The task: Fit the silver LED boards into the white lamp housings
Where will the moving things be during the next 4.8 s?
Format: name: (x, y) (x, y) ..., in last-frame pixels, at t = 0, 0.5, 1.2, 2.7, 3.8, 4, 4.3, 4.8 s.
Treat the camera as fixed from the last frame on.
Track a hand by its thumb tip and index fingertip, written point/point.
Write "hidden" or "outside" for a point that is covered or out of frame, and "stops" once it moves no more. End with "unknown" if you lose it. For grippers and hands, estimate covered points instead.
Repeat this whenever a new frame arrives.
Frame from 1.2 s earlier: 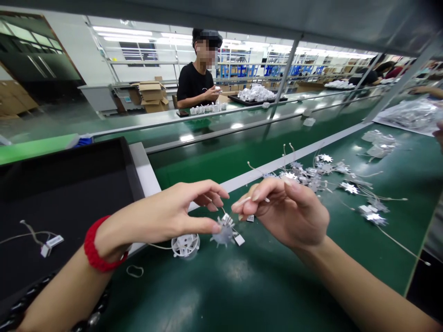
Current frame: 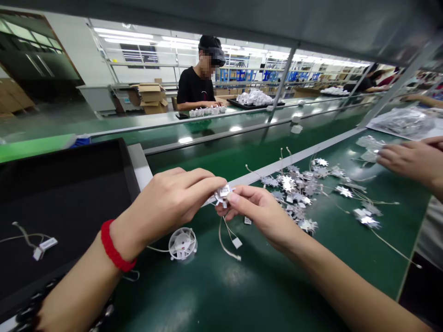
silver star-shaped LED board with wire: (222, 196) (216, 210) (213, 203) (170, 316) (198, 299) (205, 283) (204, 219) (201, 218)
round white lamp housing: (183, 244) (183, 244) (183, 244) (189, 252) (189, 250) stops
left hand: (210, 186)/(221, 186) (223, 210)/(226, 211) (223, 208)/(215, 200) (187, 245)/(195, 228) (184, 244)/(198, 237) (193, 236)/(197, 227) (205, 199)/(205, 201) (210, 223)/(210, 214)
right hand: (221, 196)/(220, 207) (215, 220)/(217, 221) (216, 216)/(216, 215) (175, 318)/(177, 326) (203, 293)/(206, 301) (205, 283)/(213, 283) (204, 225)/(213, 231) (205, 222)/(207, 233)

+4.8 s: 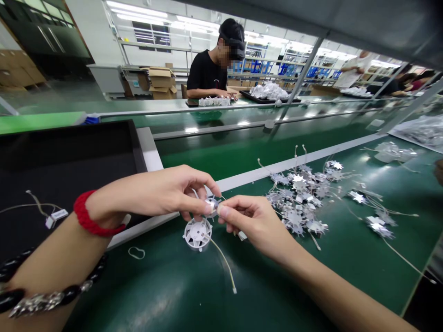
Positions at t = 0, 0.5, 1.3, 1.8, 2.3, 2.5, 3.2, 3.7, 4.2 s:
silver star-shaped LED board with wire: (211, 206) (200, 225) (198, 231) stops
left hand: (222, 211)/(220, 202) (209, 221)/(206, 217) (195, 240)/(205, 223) (203, 239)/(199, 226) (201, 239)/(197, 227) (198, 241)/(201, 219) (191, 247)/(202, 226) (188, 243)/(196, 231) (187, 232)/(195, 226)
right hand: (216, 210)/(216, 221) (202, 234)/(206, 239) (207, 236)/(215, 249) (205, 238)/(201, 227) (207, 240)/(202, 226) (202, 260)/(213, 229) (215, 245)/(220, 253) (214, 244)/(221, 254) (205, 246)/(207, 234)

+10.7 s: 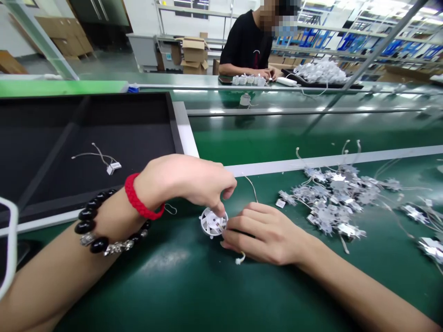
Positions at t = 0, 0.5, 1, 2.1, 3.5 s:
silver star-shaped LED board with wire: hidden hidden hidden (238, 195) (257, 176)
right hand: (224, 238)/(228, 238) (223, 234)/(219, 235) (266, 197)/(276, 194) (322, 167)/(280, 169) (270, 182)/(268, 179)

